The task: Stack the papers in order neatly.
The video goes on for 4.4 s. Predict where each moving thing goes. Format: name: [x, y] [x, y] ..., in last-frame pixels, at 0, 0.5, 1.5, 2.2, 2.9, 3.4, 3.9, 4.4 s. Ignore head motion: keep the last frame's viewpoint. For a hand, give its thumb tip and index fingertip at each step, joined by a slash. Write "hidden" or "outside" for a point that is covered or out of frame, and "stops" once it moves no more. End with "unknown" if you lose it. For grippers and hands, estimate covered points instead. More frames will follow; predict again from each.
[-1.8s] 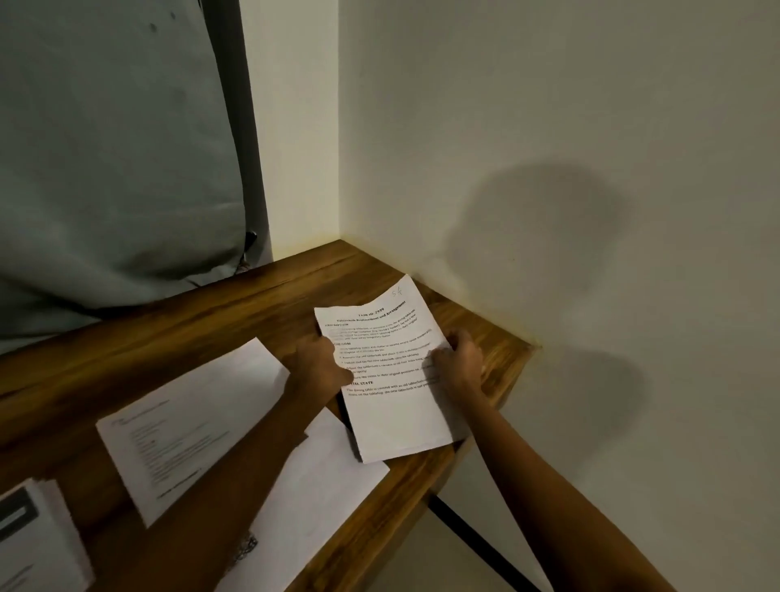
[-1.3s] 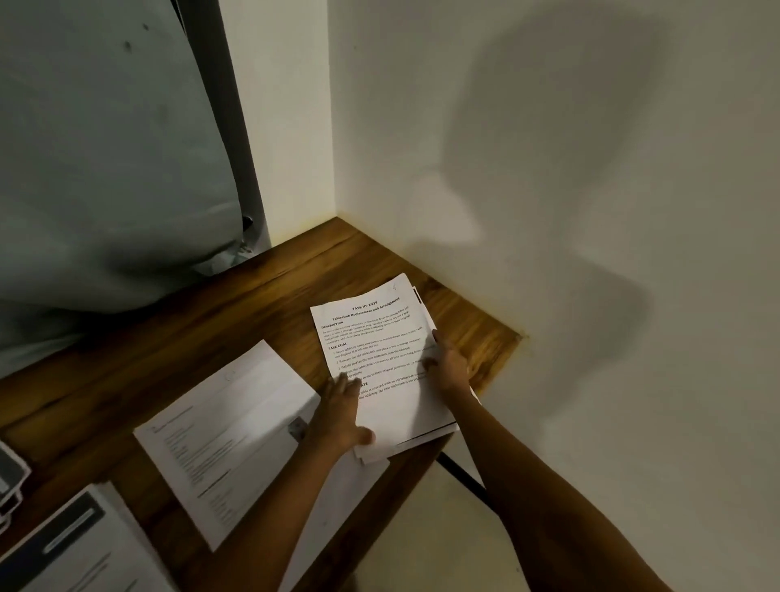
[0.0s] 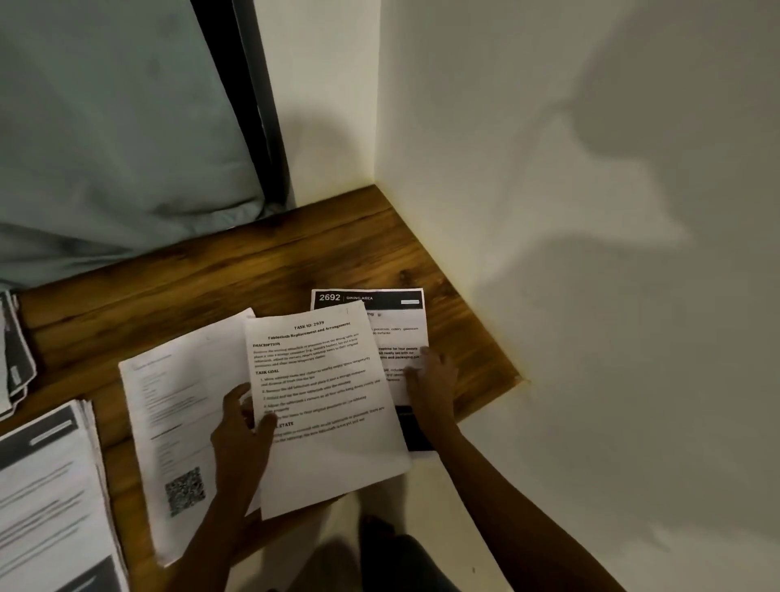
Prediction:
white task instruction sheet: [325, 405] [326, 403] [336, 397] [320, 410] [311, 433] [252, 391] [246, 372] [247, 385]
dark-banded sheet numbered 2692: [392, 354] [397, 357] [420, 431] [401, 418] [416, 440] hidden hidden hidden
printed sheet with handwritten notes: hidden hidden [403, 324] [403, 352] [372, 331] [335, 404] [342, 414] [339, 408]
left hand: [274, 413]/[248, 386] [274, 411]/[256, 395] [278, 394]/[257, 382] [262, 400]/[250, 391] [256, 411]/[244, 394] [243, 396]/[254, 397] [289, 409]/[246, 387] [335, 438]/[308, 402]
right hand: [410, 366]/[421, 350] [423, 358]/[428, 351] [385, 357]/[386, 350] [430, 346]/[433, 349] [432, 285]/[431, 285] [376, 370]/[375, 368] [418, 359]/[441, 346] [431, 332]/[431, 338]

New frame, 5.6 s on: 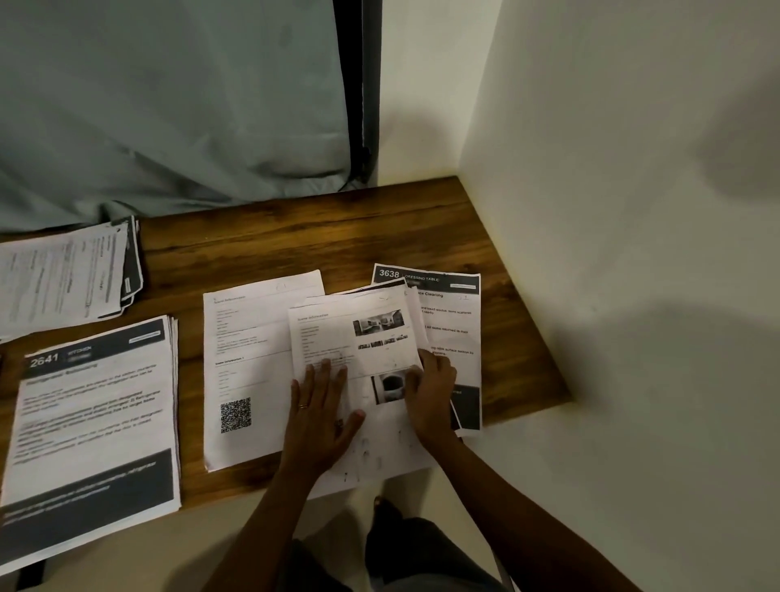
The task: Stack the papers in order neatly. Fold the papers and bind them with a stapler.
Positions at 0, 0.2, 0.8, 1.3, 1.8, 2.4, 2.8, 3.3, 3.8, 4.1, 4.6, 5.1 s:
dark-banded papers numbered 3638: [447, 336] [447, 336] [444, 335] [492, 257] [387, 373] [376, 380] [387, 370] [428, 244] [432, 275] [432, 276] [430, 284] [434, 288]
left hand: [360, 408]/[338, 368] [362, 411]/[339, 372] [365, 411]/[342, 371] [364, 411]/[342, 370] [334, 382]/[300, 352] [343, 368]/[307, 352] [333, 347]/[331, 341] [371, 222]/[359, 210] [384, 243]/[372, 229] [380, 265]/[376, 250] [389, 271]/[383, 255] [399, 221]/[401, 204]
right hand: [408, 370]/[419, 354] [413, 363]/[427, 343] [476, 333]/[481, 338] [562, 234]/[564, 233] [441, 351]/[443, 351] [419, 357]/[430, 348] [434, 344]/[432, 339] [488, 248]/[493, 228] [489, 263]/[495, 238] [488, 273]/[493, 249] [494, 268]/[498, 245] [506, 221]/[538, 170]

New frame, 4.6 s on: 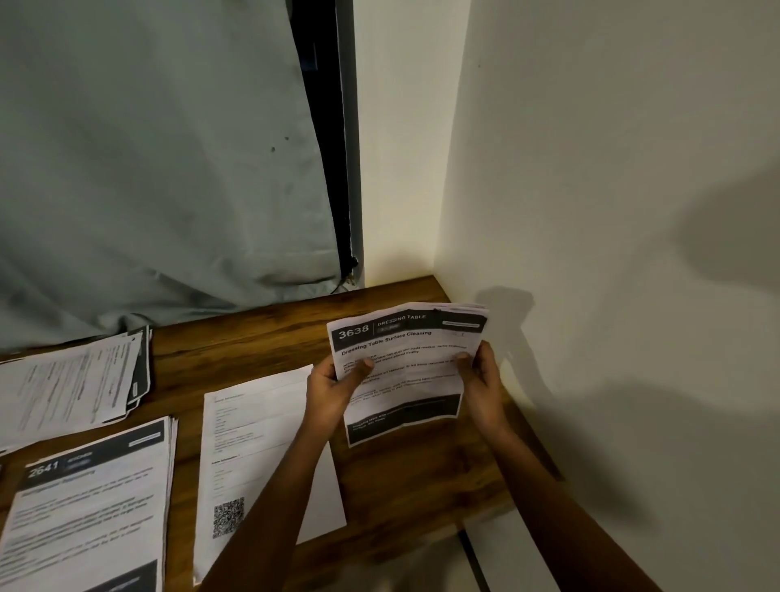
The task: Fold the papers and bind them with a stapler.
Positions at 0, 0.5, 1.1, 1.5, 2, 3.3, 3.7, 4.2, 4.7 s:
dark-banded papers numbered 3638: [405, 370] [401, 372] [401, 370] [400, 365] [410, 449] [403, 475] stops
left hand: [370, 361]/[365, 348] [370, 321]/[375, 306] [366, 310]/[376, 311] [368, 300]/[380, 303] [350, 359]/[360, 356] [398, 405]/[389, 389] [394, 403]/[390, 394] [396, 404]/[388, 395] [397, 405]/[388, 383]
right hand: [461, 353]/[463, 333] [461, 315]/[477, 276] [471, 306]/[460, 299] [478, 298]/[467, 290] [445, 346]/[441, 342] [432, 390]/[429, 389] [413, 379]/[416, 375] [426, 372]/[423, 375] [422, 385]/[426, 381]

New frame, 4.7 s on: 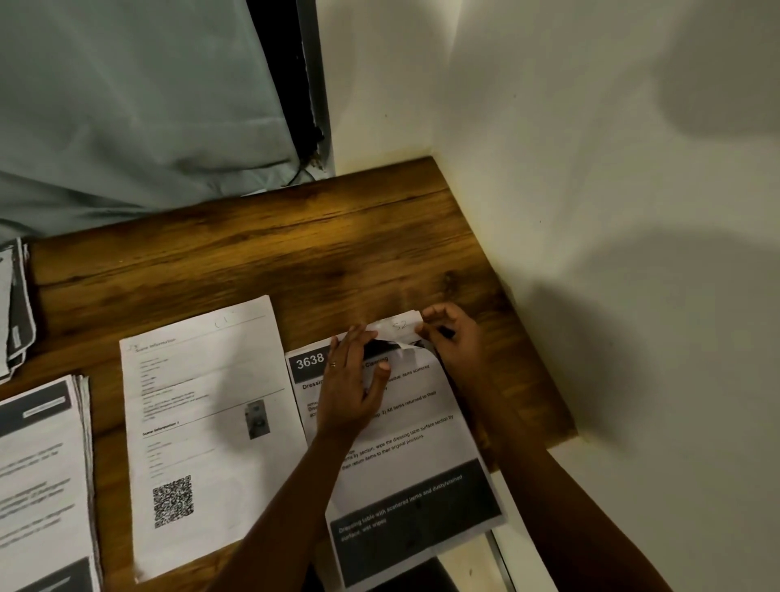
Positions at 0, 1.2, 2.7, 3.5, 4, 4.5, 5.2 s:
left hand: [384, 358]/[370, 325] [392, 365]/[377, 331] [398, 367]/[377, 327] stops
right hand: [417, 325]/[422, 320] [407, 312]/[417, 310] [416, 334]/[413, 336] [415, 307]/[419, 310] [413, 319]/[420, 320] [415, 330]/[414, 324] [410, 313]/[412, 309]

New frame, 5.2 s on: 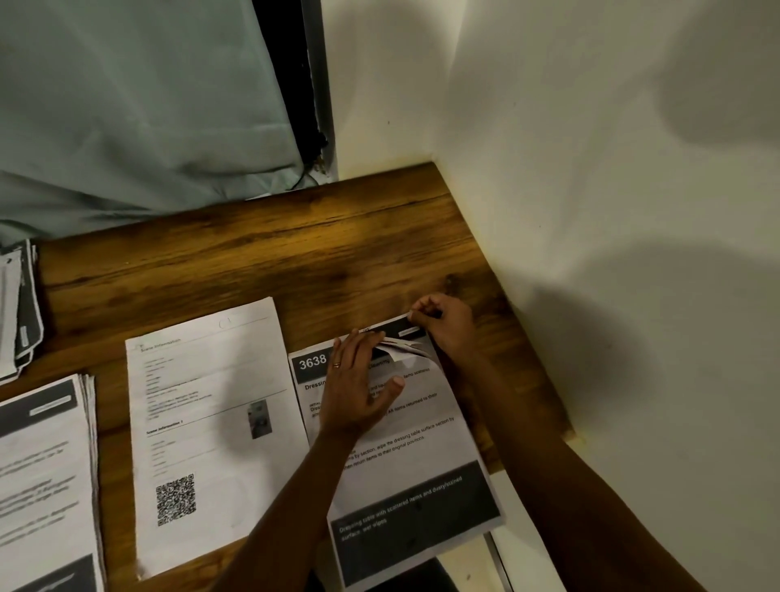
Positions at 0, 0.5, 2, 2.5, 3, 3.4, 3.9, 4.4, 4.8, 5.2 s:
dark-banded papers numbered 3638: [394, 446] [394, 446] [382, 313] [391, 386] [386, 380] [401, 368] stops
left hand: [400, 369]/[379, 329] [408, 368]/[374, 322] [297, 276]/[309, 273] [298, 285]/[305, 279] [304, 302]/[306, 299] [346, 362]/[345, 355] [355, 446]/[340, 433] [374, 476]/[342, 428] [382, 486]/[363, 461] [377, 485]/[361, 484]
right hand: [411, 315]/[413, 311] [433, 311]/[425, 319] [483, 237]/[461, 218] [457, 212]/[448, 214] [449, 321]/[435, 324] [463, 343]/[458, 348] [463, 363]/[466, 361] [494, 427]/[497, 415] [498, 426]/[501, 412] [429, 467]/[441, 419]

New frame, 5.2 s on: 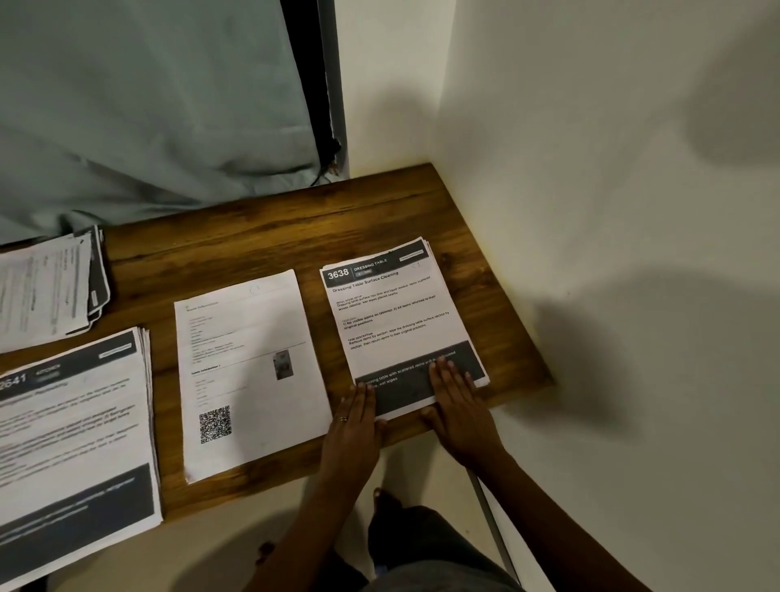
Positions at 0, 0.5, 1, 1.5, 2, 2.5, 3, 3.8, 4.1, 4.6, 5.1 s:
white papers with QR code: [249, 371] [249, 371] [244, 368] [256, 364] [272, 364] stops
paper stack numbered 2641: [71, 446] [71, 446] [71, 446] [71, 446] [71, 446] [87, 444] [97, 436] [123, 436] stops
uneven stack of scribbled papers: [46, 289] [46, 289] [46, 289] [46, 289] [46, 289] [46, 289] [46, 289] [52, 302] [53, 297] [64, 259] [36, 333]
left hand: [380, 411]/[367, 421] [388, 416]/[367, 379] [245, 404]/[197, 383] [243, 396]/[204, 376] [63, 427]/outside [48, 443]/outside [37, 423]/outside [2, 356]/outside outside outside outside
right hand: [424, 402]/[436, 368] [432, 386]/[460, 347] [299, 381]/[317, 344] [308, 381]/[330, 351] [154, 418]/[170, 386] [121, 431]/[144, 394] [95, 394]/[113, 356] [16, 310]/[42, 299] [20, 299]/[36, 290] outside outside

